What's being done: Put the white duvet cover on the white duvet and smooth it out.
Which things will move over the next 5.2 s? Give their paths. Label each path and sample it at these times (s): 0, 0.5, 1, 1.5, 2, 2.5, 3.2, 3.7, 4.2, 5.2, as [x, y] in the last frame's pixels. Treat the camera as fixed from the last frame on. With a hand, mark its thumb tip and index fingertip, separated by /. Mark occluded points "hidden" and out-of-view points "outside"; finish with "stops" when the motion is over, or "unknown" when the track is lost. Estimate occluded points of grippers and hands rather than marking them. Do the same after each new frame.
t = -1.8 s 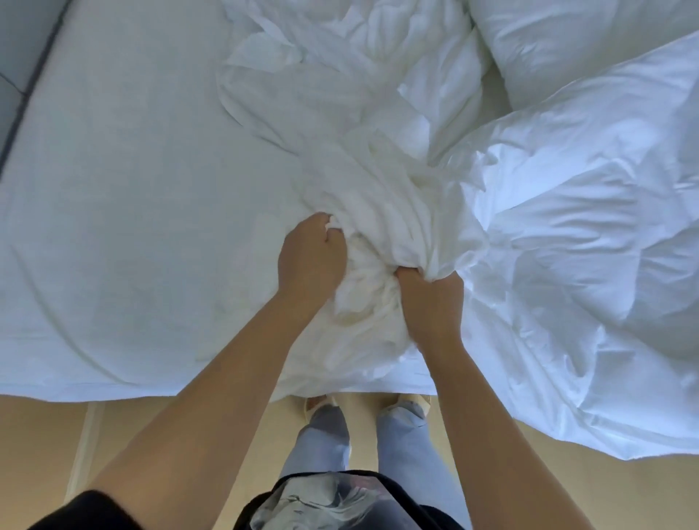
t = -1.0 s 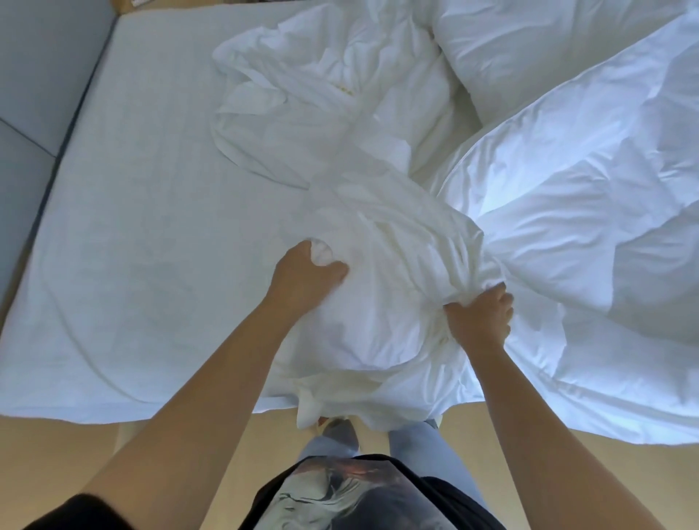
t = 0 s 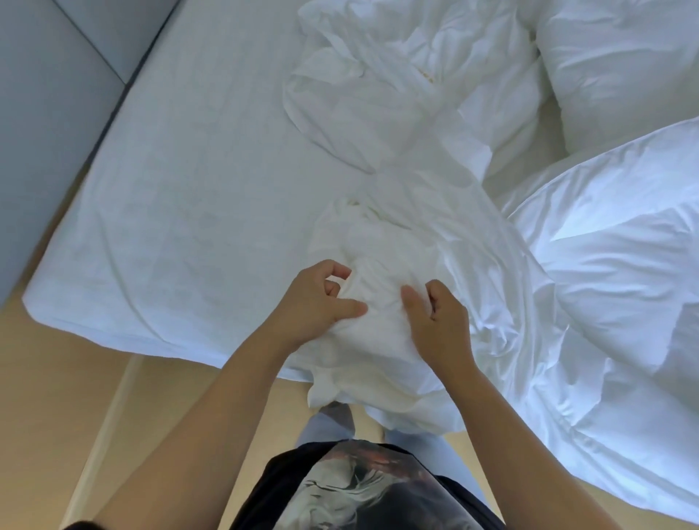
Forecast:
white duvet cover: [426, 224] [420, 220] [441, 229] [437, 231] [440, 233] [438, 239] [424, 226] [405, 221] [381, 213] [404, 217]
left hand: [365, 305]/[356, 281] [397, 341]/[361, 320] [424, 348]/[410, 326] [406, 389]/[396, 368] [335, 322]/[349, 344] [380, 353]/[394, 323] [345, 324]/[348, 328] [270, 337]/[273, 334] [291, 307]/[307, 292] [363, 277]/[358, 297]
right hand: [406, 285]/[429, 313] [414, 332]/[444, 354] [389, 316]/[408, 287] [447, 292]/[436, 283] [474, 273]/[461, 284] [429, 299]/[458, 265] [363, 320]/[377, 302] [350, 316]/[352, 299] [375, 240]/[377, 249] [402, 331]/[392, 333]

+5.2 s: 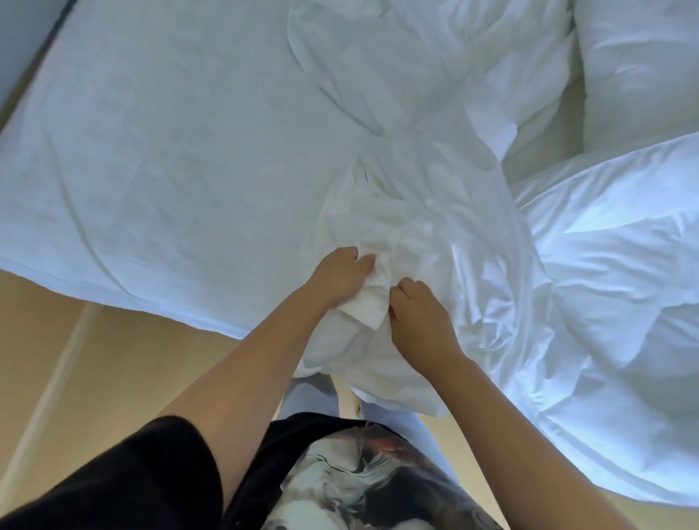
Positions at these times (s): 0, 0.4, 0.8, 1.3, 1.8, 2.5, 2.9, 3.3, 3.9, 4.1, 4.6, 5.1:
white duvet cover: [426, 191] [430, 205] [417, 216] [412, 222] [417, 221] [415, 214] [420, 208] [428, 206] [430, 212] [430, 210] [452, 188] [483, 184]
left hand: [371, 251]/[363, 273] [355, 260]/[357, 280] [322, 286]/[316, 305] [337, 295]/[339, 315] [347, 272]/[335, 296] [362, 246]/[333, 268] [366, 241]/[358, 262] [382, 224]/[380, 241] [362, 285]/[347, 282] [357, 261]/[357, 268] [462, 241]/[431, 246] [484, 158]/[447, 174]
right hand: [406, 314]/[396, 315] [396, 301]/[397, 301] [324, 332]/[342, 352] [340, 315]/[378, 303] [371, 287]/[402, 273] [434, 259]/[425, 272] [436, 228]/[441, 238] [383, 247]/[421, 242] [393, 237]/[405, 254] [380, 254]/[392, 247] [452, 280]/[465, 296] [539, 242]/[552, 245]

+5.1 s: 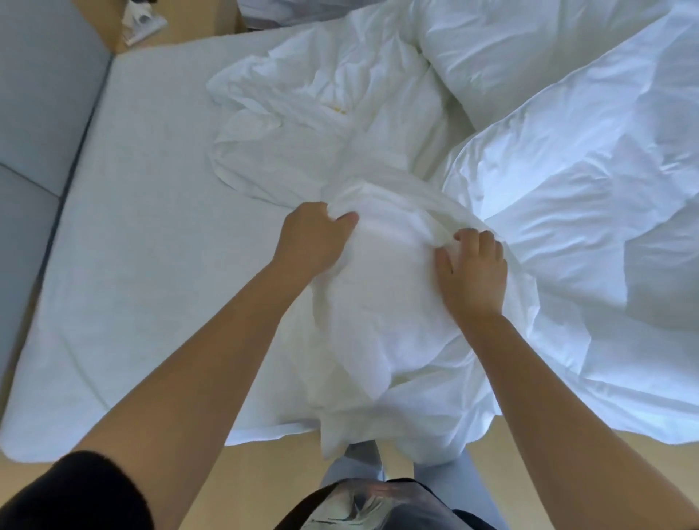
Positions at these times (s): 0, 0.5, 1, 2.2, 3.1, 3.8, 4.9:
white duvet cover: [371, 224] [383, 214] [407, 212] [415, 194] [397, 261] [471, 231] [436, 209]
left hand: [352, 210]/[338, 231] [377, 203]/[394, 229] [440, 242]/[433, 263] [462, 186]/[428, 201] [402, 346]/[397, 349] [387, 183]/[403, 190] [348, 196]/[353, 205]
right hand: [445, 245]/[461, 241] [419, 259]/[416, 251] [495, 206]/[487, 226] [404, 231]/[415, 214] [456, 372]/[505, 382] [547, 238]/[551, 238] [552, 161]/[542, 178]

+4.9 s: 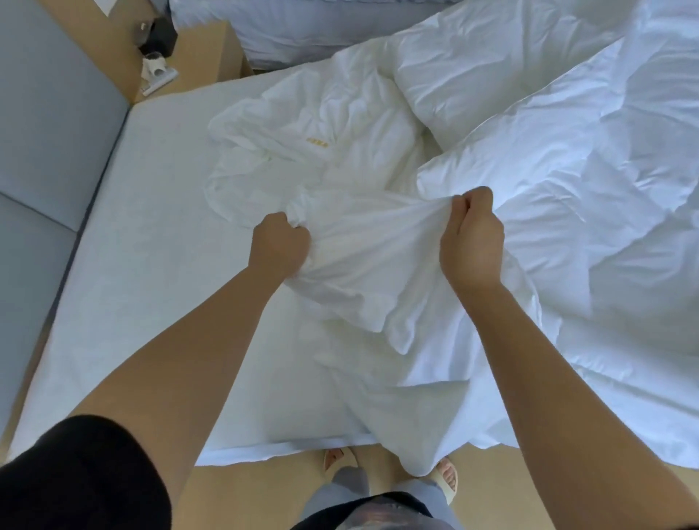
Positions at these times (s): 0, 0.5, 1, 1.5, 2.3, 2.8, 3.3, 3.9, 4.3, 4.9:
white duvet cover: [366, 240] [350, 249] [345, 254] [361, 272] [391, 274] [407, 261] [400, 260] [376, 248] [361, 239] [387, 246]
left hand: [291, 230]/[294, 239] [272, 271]/[273, 272] [288, 245]/[285, 250] [324, 330]/[323, 324] [368, 309]/[368, 313] [375, 270]/[359, 273] [335, 269]/[307, 267] [320, 234]/[312, 237] [329, 246]/[316, 247] [343, 277]/[330, 299]
right hand: [462, 195]/[458, 210] [375, 273]/[390, 255] [354, 305]/[359, 299] [377, 377]/[405, 315] [461, 373]/[533, 369] [486, 274]/[493, 277] [523, 266]/[561, 239] [440, 277]/[433, 271] [442, 193]/[444, 208] [393, 329]/[397, 291]

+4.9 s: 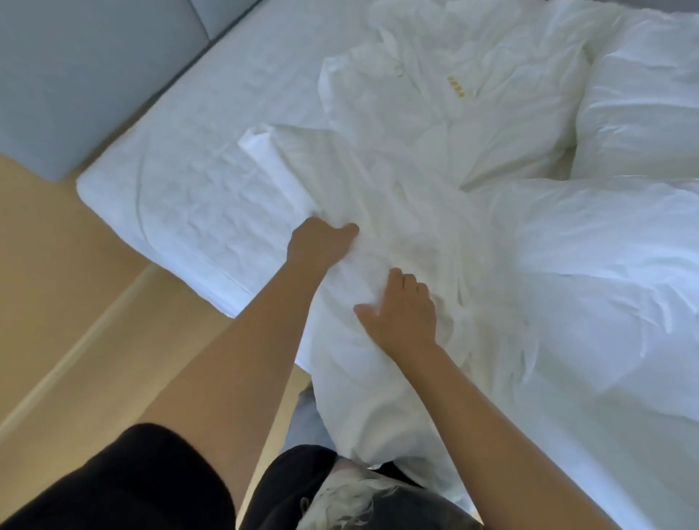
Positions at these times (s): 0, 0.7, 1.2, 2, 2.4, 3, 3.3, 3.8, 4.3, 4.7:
white duvet cover: [415, 224] [408, 251] [403, 283] [436, 298] [458, 335] [473, 350] [450, 332] [399, 241] [393, 259] [366, 207]
left hand: [354, 222]/[332, 233] [364, 299]/[331, 304] [429, 359]/[392, 373] [386, 329]/[385, 315] [369, 356]/[356, 335] [360, 403]/[363, 406] [350, 365]/[302, 344] [315, 238]/[326, 225] [354, 275]/[350, 266] [270, 200]/[256, 204]
right hand: [361, 298]/[393, 271] [370, 334]/[378, 351] [435, 428]/[490, 427] [529, 431]/[513, 414] [630, 499]/[644, 505] [598, 477]/[614, 488] [591, 438]/[626, 416] [437, 243]/[464, 227] [415, 260]/[440, 251] [425, 185]/[433, 187]

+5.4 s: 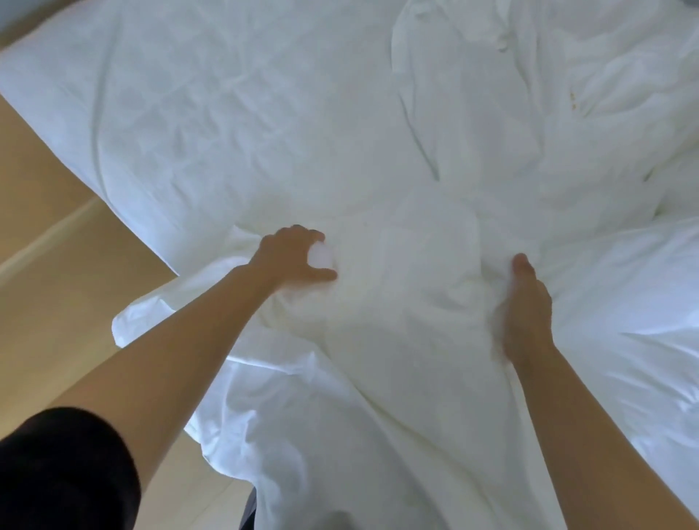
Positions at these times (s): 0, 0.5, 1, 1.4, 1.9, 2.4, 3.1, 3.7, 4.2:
white duvet cover: [426, 284] [455, 300] [469, 286] [420, 264] [467, 270] [472, 288] [473, 286] [448, 290] [453, 296]
left hand: [334, 271]/[322, 233] [435, 298]/[406, 264] [401, 248]/[368, 234] [317, 240]/[309, 228] [442, 292]/[424, 303] [452, 307]/[441, 314] [431, 253]/[423, 257] [387, 282]/[378, 242] [374, 371]/[372, 350]
right hand: [517, 253]/[502, 275] [482, 306]/[475, 301] [500, 250]/[494, 246] [454, 213]/[434, 223] [526, 227]/[534, 227] [524, 240]/[580, 224] [554, 274]/[553, 274] [469, 254]/[461, 268] [452, 286]/[503, 281]

